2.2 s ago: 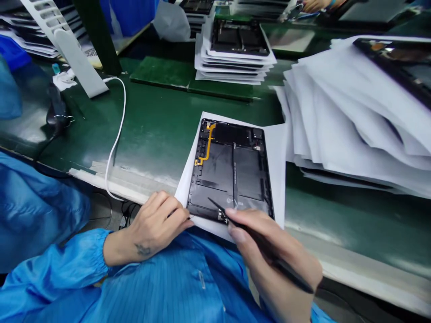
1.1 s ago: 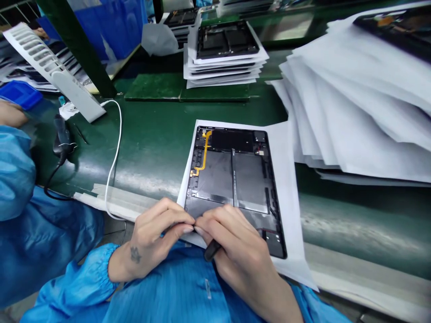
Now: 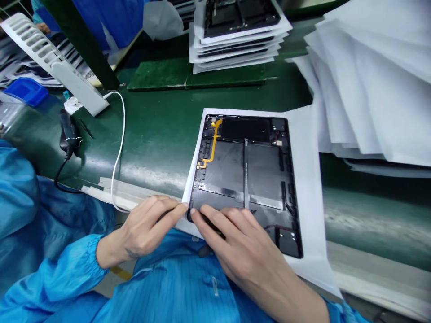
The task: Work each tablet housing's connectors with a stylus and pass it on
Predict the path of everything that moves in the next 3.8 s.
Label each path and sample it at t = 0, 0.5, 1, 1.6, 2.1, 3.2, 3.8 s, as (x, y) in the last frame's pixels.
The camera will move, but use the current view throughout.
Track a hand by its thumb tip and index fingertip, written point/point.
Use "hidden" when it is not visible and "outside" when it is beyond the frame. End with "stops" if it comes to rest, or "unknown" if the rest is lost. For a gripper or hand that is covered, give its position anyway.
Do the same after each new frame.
black stylus: (205, 250) hidden hidden hidden hidden (261, 294) (258, 302)
left hand: (173, 218)/(188, 207) (178, 225)/(193, 213) (195, 223)/(207, 194) (196, 220)/(205, 193) (196, 222)/(204, 194) (179, 226)/(193, 216) (182, 225)/(197, 215)
right hand: (211, 231)/(192, 213) (213, 230)/(203, 201) (220, 222)/(197, 210) (202, 231)/(196, 216) (202, 234)/(199, 220) (222, 256)/(218, 253) (236, 249)/(217, 241)

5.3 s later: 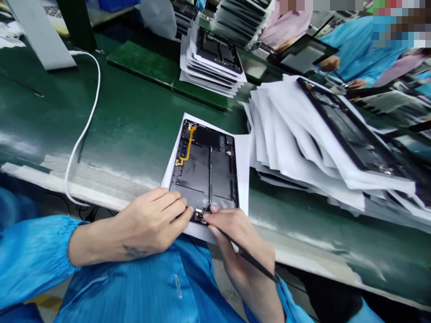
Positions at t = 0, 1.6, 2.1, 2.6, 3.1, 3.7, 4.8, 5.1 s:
black stylus: (241, 251) outside (423, 199) outside hidden (211, 259) (194, 238) (196, 238)
black tablet housing with white liner: (207, 171) (222, 35) (221, 42) stops
black tablet housing with white liner: (345, 124) (345, 124) (349, 127) (366, 108) (255, 152) (210, 177) stops
left hand: (182, 215)/(190, 207) (253, 6)/outside (308, 125)/(338, 132) (374, 92)/(308, 122) (255, 123)/(229, 120) (173, 185)/(174, 186) (177, 209)/(183, 207) (177, 210)/(183, 208)
right hand: (214, 227)/(203, 225) outside/(424, 172) (420, 183)/(381, 177) outside unknown

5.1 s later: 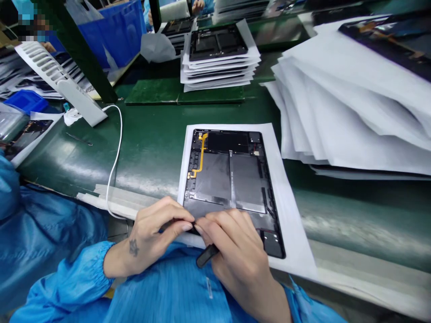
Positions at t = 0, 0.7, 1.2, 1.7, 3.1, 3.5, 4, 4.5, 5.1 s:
black stylus: (209, 254) (201, 259) (197, 258) hidden hidden hidden hidden (250, 294) (225, 303)
left hand: (187, 223)/(193, 221) (178, 225)/(185, 221) (168, 236)/(182, 221) (178, 223)/(188, 202) (189, 226)/(193, 197) (189, 228)/(194, 196) (181, 228)/(186, 192) (162, 223)/(176, 218) (166, 224)/(181, 220)
right hand: (213, 224)/(197, 231) (202, 235)/(186, 222) (197, 237)/(184, 224) (211, 225)/(190, 209) (193, 232)/(188, 226) (184, 231)/(194, 233) (196, 230)/(182, 219) (262, 319)/(220, 257) (208, 255)/(191, 243)

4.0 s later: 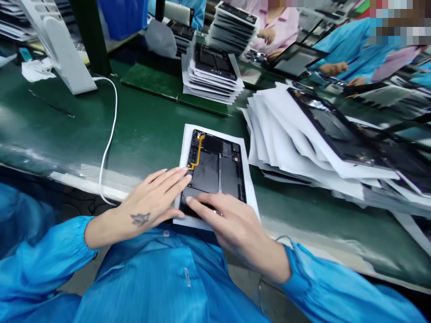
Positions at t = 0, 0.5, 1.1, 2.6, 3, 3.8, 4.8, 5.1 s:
black stylus: hidden (254, 249) (224, 263) (251, 232) (245, 240) (259, 249) (343, 235) (373, 230)
left hand: (184, 210)/(190, 180) (167, 206)/(181, 202) (171, 207)/(184, 204) (174, 215)/(185, 209) (199, 214)/(202, 208) (179, 189)/(199, 173) unknown
right hand: (205, 210)/(189, 202) (267, 260)/(226, 229) (205, 232)/(198, 221) (222, 218)/(215, 221) (222, 225)/(213, 224) (229, 231)/(222, 229) unknown

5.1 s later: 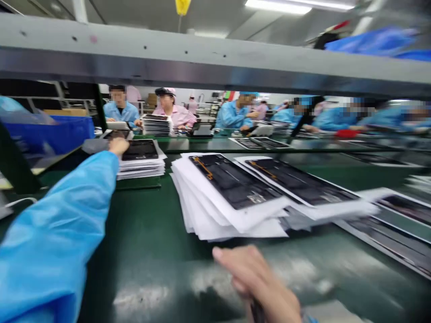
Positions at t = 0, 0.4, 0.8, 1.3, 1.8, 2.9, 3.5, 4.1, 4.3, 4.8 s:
black stylus: (257, 311) (265, 220) (265, 226) (272, 232) (270, 201) outside outside outside outside outside
black tablet housing with white liner: (232, 179) (232, 179) (232, 179) (220, 181) (216, 170) (153, 273) stops
right hand: (241, 267)/(222, 246) (270, 208)/(243, 209) (266, 210)/(243, 217) (258, 214)/(244, 221) (245, 195)/(241, 200) outside outside outside outside outside

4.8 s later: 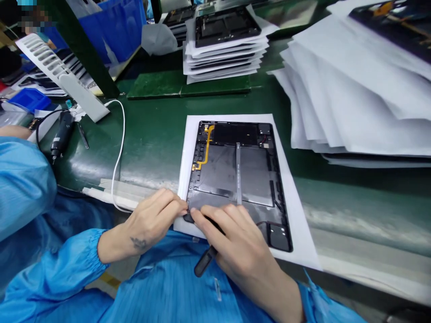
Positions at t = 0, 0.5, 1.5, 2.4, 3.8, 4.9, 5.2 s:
black stylus: (209, 255) (203, 257) (238, 217) (227, 220) hidden (258, 303) (228, 225)
left hand: (182, 208)/(188, 212) (173, 213)/(184, 205) (187, 217)/(196, 197) (188, 219)/(198, 201) (179, 216)/(189, 194) (177, 221)/(191, 212) (183, 227)/(197, 214)
right hand: (212, 222)/(192, 213) (200, 228)/(189, 215) (220, 217)/(228, 210) (223, 218)/(193, 208) (208, 226)/(192, 205) (231, 244)/(215, 237) (202, 215)/(196, 220)

